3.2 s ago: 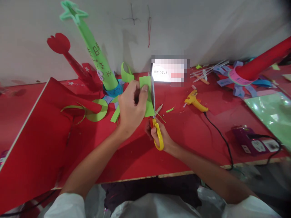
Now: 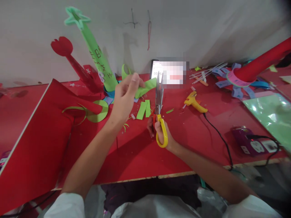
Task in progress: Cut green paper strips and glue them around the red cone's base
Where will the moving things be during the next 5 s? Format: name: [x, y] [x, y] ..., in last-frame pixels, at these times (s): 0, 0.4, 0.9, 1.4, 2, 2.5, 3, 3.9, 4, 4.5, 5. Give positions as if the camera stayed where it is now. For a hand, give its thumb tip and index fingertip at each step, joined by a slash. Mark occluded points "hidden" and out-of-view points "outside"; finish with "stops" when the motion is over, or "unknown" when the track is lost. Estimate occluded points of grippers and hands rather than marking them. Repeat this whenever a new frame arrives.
yellow and red scissors: [158, 115] [159, 115] [161, 115] [166, 116] [173, 112] [177, 111] [178, 111] [152, 122] stops
green paper strip: [146, 87] [147, 85] [147, 96] [154, 103] [159, 105] [169, 104] [167, 99] [142, 72] [140, 71] stops
left hand: [141, 75]/[143, 88] [148, 85]/[142, 82] [145, 88]/[145, 90] [152, 101]/[155, 105] [154, 93]/[155, 97] [162, 110]/[156, 113] [160, 104]/[153, 109] [144, 83]/[137, 97] [143, 82]/[137, 95] [141, 81]/[135, 95] [141, 82]/[137, 95]
right hand: [156, 121]/[152, 125] [157, 121]/[153, 125] [157, 120]/[153, 123] [149, 122]/[153, 121] [155, 116]/[160, 119] [158, 113]/[161, 118] [159, 114]/[162, 118] [151, 131]/[146, 131] stops

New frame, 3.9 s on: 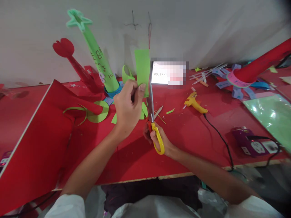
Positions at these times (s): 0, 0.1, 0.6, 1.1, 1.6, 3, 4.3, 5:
yellow and red scissors: [153, 123] [153, 123] [151, 123] [152, 122] [152, 122] [153, 121] [142, 129] [167, 108]
green paper strip: [143, 73] [141, 72] [138, 71] [139, 71] [138, 72] [143, 79] hidden [137, 102]
right hand: [152, 131]/[147, 132] [151, 132]/[147, 132] [149, 132]/[149, 132] [150, 131]/[147, 131] [149, 132]/[149, 132] [151, 129]/[146, 129] [137, 141]/[148, 140] [158, 111]/[161, 119]

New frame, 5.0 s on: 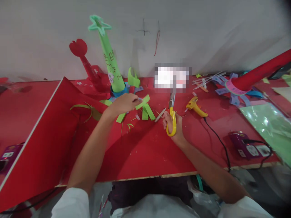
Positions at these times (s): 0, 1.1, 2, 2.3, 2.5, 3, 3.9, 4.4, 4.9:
yellow and red scissors: [171, 110] [163, 113] [170, 112] [176, 110] [171, 111] [173, 110] [181, 111] [162, 118] [163, 118]
green paper strip: [143, 102] [160, 107] stops
green paper strip: [121, 117] [154, 90] [156, 105] [158, 104] [162, 103] [166, 102] [170, 97] [161, 77] [164, 81]
left hand: [139, 99]/[134, 105] [145, 75]/[143, 90] [147, 95]/[157, 98] [154, 98]/[160, 95] [157, 100]/[163, 95] [161, 103]/[164, 87] [166, 105]/[158, 111] [161, 90]/[147, 101] [161, 93]/[150, 104]
right hand: [164, 112]/[165, 120] [156, 117]/[161, 122] [160, 115]/[164, 119] [165, 114]/[164, 115] [159, 116]/[163, 116] [161, 113]/[164, 117] [168, 113]/[169, 118] [162, 125]/[155, 125] [162, 126]/[156, 126]

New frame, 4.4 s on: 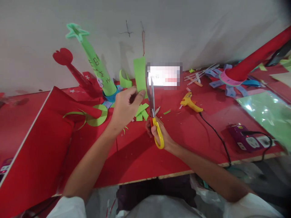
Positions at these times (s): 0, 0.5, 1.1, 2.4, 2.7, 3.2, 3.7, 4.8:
green paper strip: [140, 78] [145, 81] [144, 81] [142, 89] [143, 91] [143, 92] [149, 96] [145, 95]
left hand: [146, 90]/[134, 103] [147, 94]/[137, 106] [149, 94]/[138, 107] [145, 89]/[133, 103] [146, 91]/[134, 104] [146, 91]/[135, 104] [152, 96]/[140, 107] [151, 92]/[137, 102]
right hand: [152, 126]/[148, 126] [152, 127]/[149, 127] [150, 127]/[152, 129] [146, 130]/[146, 130] [151, 129]/[147, 131] [148, 129]/[149, 131] [153, 125]/[150, 126] [149, 123]/[153, 127]

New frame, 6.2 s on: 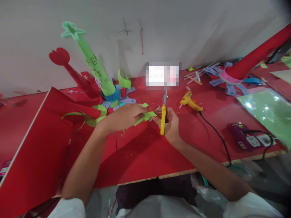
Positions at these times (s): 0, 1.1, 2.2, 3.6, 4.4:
yellow and red scissors: [164, 108] [158, 111] [161, 113] [148, 123] [148, 123]
green paper strip: [145, 117] [147, 109] [141, 91] [133, 88] [132, 86]
left hand: [143, 114]/[144, 120] [147, 97]/[146, 100] [143, 90]/[138, 99] [133, 86]/[127, 96] [135, 84]/[129, 94]
right hand: [151, 116]/[160, 114] [148, 120]/[157, 117] [160, 120]/[155, 124] [147, 130]/[147, 134] [143, 131]/[148, 135]

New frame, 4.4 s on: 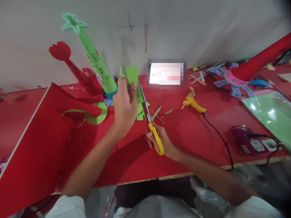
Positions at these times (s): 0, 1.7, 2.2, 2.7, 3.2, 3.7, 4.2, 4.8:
yellow and red scissors: [150, 123] [144, 128] [109, 137] [102, 141] stops
green paper strip: [135, 84] [144, 91] [182, 185] [139, 160] [133, 128] [138, 109] [139, 106] [138, 110]
left hand: [138, 82]/[131, 92] [142, 94]/[143, 103] [168, 171]/[170, 172] [128, 156]/[137, 155] [127, 122]/[136, 124] [139, 114]/[141, 112] [144, 116]/[145, 118] [151, 124]/[154, 121]
right hand: [145, 131]/[149, 135] [136, 137]/[143, 134] [123, 143]/[120, 136] [110, 147]/[110, 146] [159, 112]/[155, 110] [157, 116]/[157, 115] [152, 124]/[156, 119] [155, 117]/[155, 121]

